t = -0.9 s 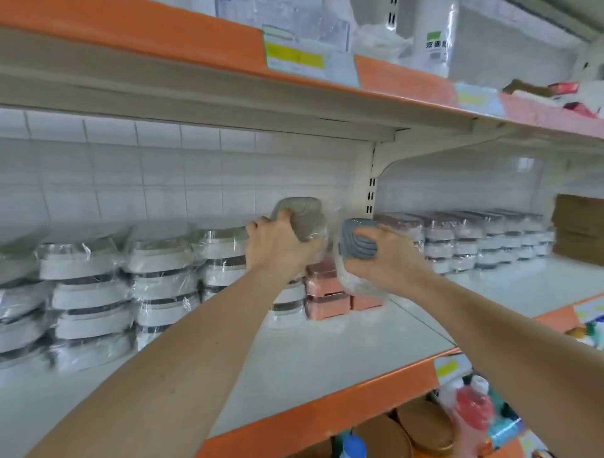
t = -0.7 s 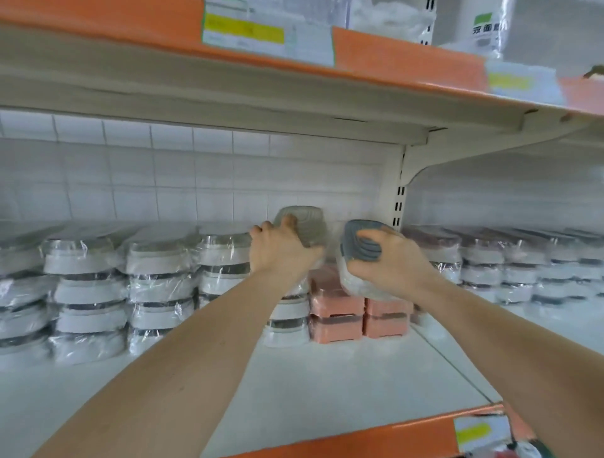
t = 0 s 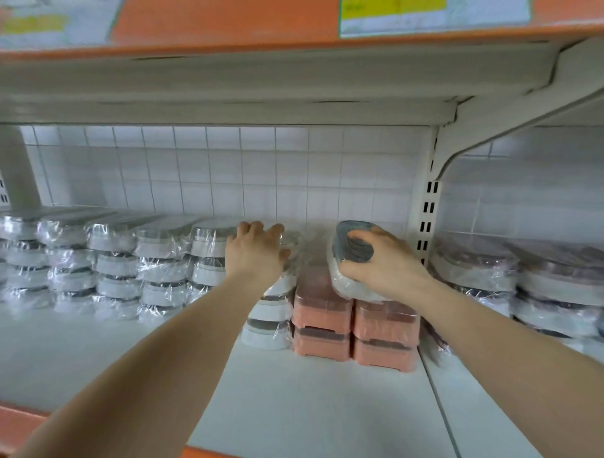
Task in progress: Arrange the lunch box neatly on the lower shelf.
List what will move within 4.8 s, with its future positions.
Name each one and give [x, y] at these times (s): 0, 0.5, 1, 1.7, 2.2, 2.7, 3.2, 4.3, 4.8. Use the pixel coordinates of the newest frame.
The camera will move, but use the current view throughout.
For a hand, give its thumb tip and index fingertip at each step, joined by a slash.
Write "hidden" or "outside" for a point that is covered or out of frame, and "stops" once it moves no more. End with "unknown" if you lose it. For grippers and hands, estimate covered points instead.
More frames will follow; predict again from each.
wrapped lunch box with blue-gray lid: [354, 257] [360, 263] [505, 302] hidden outside outside outside outside outside
left hand: [287, 243]/[282, 224] [310, 256]/[299, 220] [422, 287]/[423, 248] outside outside outside outside outside outside
right hand: [334, 261]/[343, 227] [339, 265]/[350, 231] [467, 315]/[484, 263] outside outside outside outside outside outside

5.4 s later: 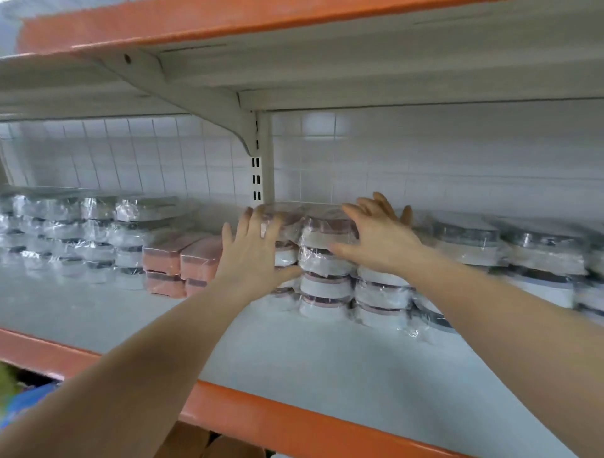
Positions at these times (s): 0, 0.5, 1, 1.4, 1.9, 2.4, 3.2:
left hand: [303, 261]/[280, 206] [291, 254]/[289, 208] [216, 263]/[204, 215] [77, 264]/[74, 221] [39, 245]/[41, 211] [86, 221]/[88, 182] [99, 222]/[110, 187]
right hand: [328, 244]/[338, 202] [325, 239]/[327, 212] [262, 245]/[268, 210] [117, 244]/[133, 212] [94, 223]/[119, 198] [101, 214]/[130, 187] [117, 222]/[136, 190]

